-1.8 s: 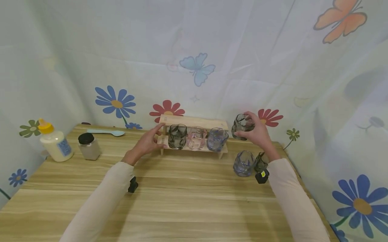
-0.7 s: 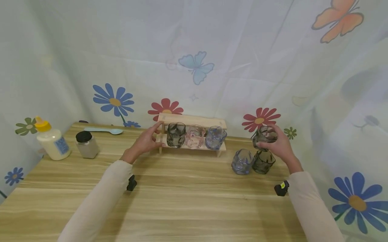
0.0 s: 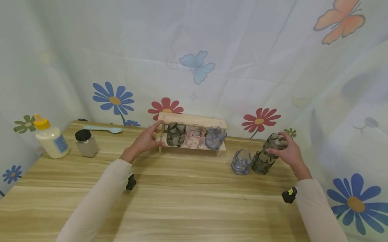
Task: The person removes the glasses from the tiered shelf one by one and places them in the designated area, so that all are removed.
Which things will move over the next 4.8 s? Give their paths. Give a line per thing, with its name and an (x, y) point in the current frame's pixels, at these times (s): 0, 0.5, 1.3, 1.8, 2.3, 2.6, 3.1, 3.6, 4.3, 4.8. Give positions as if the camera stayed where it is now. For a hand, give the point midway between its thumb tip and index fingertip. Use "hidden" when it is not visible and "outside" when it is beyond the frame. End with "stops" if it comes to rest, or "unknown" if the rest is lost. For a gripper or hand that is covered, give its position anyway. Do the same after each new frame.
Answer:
smoky gray glass: (275, 146) (282, 149) (287, 157) (283, 162) stops
right hand: (267, 140) (274, 143) (280, 150) (275, 157) (273, 158) unknown

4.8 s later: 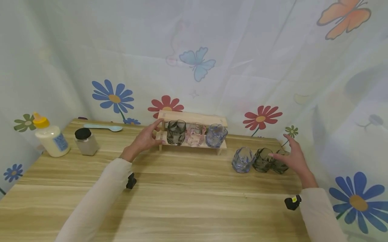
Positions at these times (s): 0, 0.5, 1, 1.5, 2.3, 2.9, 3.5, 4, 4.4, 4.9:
blue glass: (216, 136) (216, 136) (216, 136) (216, 136) (216, 136) (215, 136) (215, 136) (216, 138) (220, 141) (225, 149)
right hand: (271, 142) (253, 137) (236, 134) (222, 133) (210, 130) (209, 130) (209, 131) (209, 132) (214, 135) (216, 143)

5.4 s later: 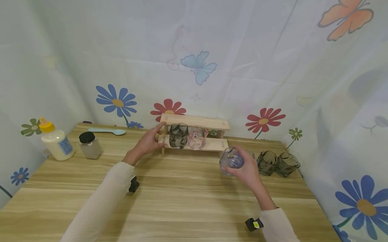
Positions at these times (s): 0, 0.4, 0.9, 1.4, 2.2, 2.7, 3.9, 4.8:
blue glass: (232, 161) (236, 168) (242, 175) (246, 181) (247, 183) (247, 183) (246, 186) (246, 186)
right hand: (223, 155) (227, 162) (234, 169) (239, 173) (241, 176) (241, 177) (238, 162) (210, 140)

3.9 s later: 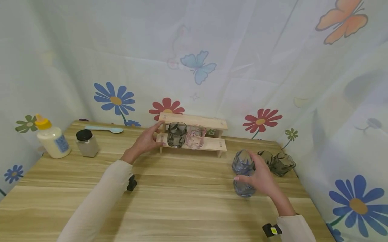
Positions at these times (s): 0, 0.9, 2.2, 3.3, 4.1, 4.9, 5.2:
pink glass: (195, 137) (195, 137) (195, 137) (195, 137) (197, 136) (209, 137) (218, 139)
right hand: (235, 162) (209, 139) (192, 130) (189, 132) (189, 132) (202, 133) (210, 134)

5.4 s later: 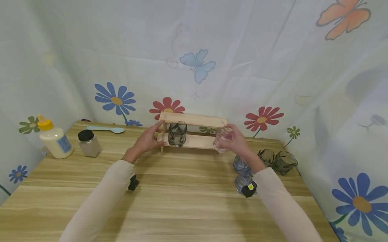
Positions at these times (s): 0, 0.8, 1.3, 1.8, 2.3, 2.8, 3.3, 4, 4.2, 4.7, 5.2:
pink glass: (224, 139) (240, 146) (248, 150) (256, 155) (266, 162) (272, 169) (273, 174) (272, 178) stops
right hand: (216, 135) (231, 141) (239, 146) (246, 150) (258, 155) (265, 162) (263, 168) (263, 174) (263, 174) (266, 168) (249, 151)

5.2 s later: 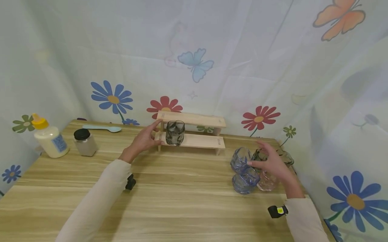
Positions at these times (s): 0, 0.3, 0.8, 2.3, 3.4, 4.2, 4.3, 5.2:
right hand: (247, 150) (232, 145) (209, 137) (175, 131) (169, 130) (169, 128) (169, 128) (175, 129)

